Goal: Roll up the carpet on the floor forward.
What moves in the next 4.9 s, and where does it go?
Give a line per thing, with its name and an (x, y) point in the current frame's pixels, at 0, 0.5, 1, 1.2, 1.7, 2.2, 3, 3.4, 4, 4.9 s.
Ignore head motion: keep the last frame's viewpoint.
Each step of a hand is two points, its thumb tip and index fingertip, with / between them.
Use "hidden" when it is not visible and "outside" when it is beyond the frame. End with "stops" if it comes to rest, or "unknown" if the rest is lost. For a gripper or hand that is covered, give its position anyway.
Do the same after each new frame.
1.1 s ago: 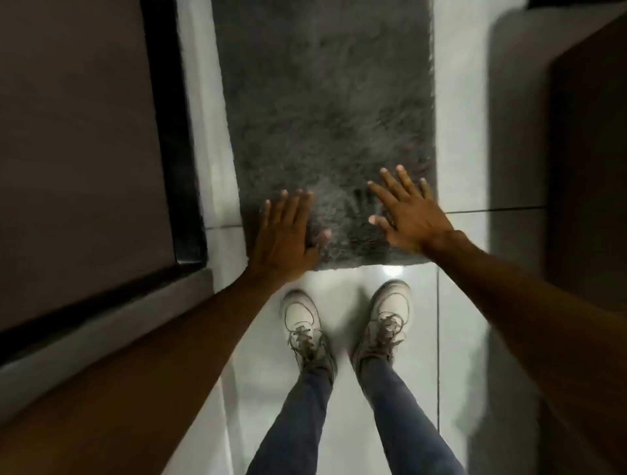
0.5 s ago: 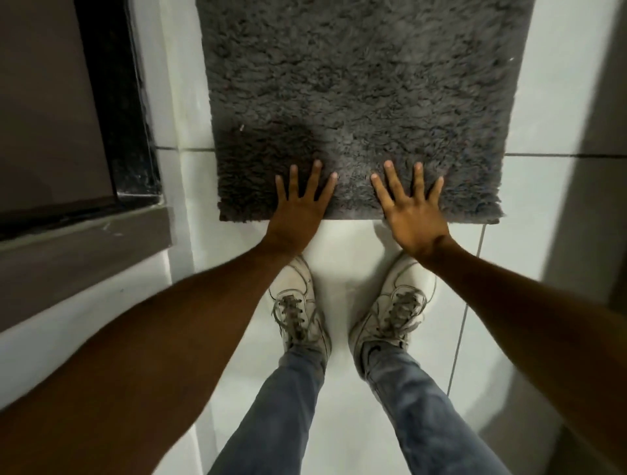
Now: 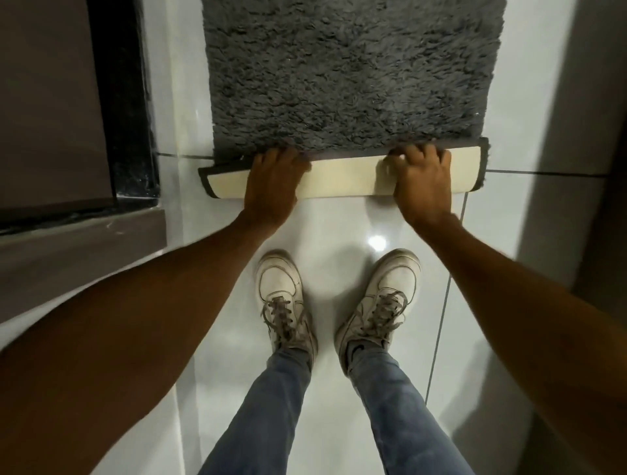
gray shaggy carpet with cream backing: (350, 103) (349, 122) (354, 122) (354, 125) (359, 119) (364, 141) (366, 133) (370, 118) (369, 123) (370, 145)
left hand: (291, 181)/(303, 165) (308, 203)/(305, 177) (305, 185)/(319, 169) (327, 198)/(324, 169) (327, 203)/(332, 174) (318, 210)/(331, 202) (334, 235)/(338, 197) (320, 193)/(335, 177) (337, 181)/(342, 139) (350, 225)/(345, 155)
right hand: (398, 178)/(393, 159) (402, 205)/(408, 187) (407, 206)/(404, 177) (369, 207)/(379, 175) (380, 205)/(379, 183) (397, 225)/(393, 204) (381, 241)/(385, 207) (408, 176)/(407, 168) (384, 188)/(399, 146) (378, 223)/(396, 153)

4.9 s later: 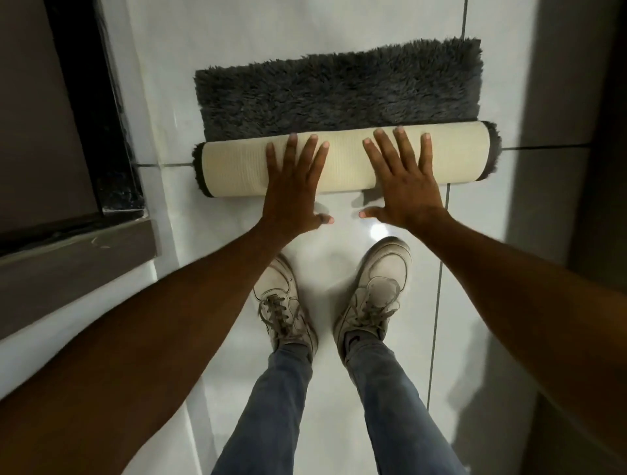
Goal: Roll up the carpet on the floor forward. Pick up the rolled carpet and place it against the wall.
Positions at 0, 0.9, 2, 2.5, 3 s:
gray shaggy carpet with cream backing: (345, 137) (359, 176) hidden hidden hidden
left hand: (334, 218)/(321, 149) (341, 207)/(346, 142) unknown
right hand: (362, 214)/(372, 142) (400, 186)/(397, 169) unknown

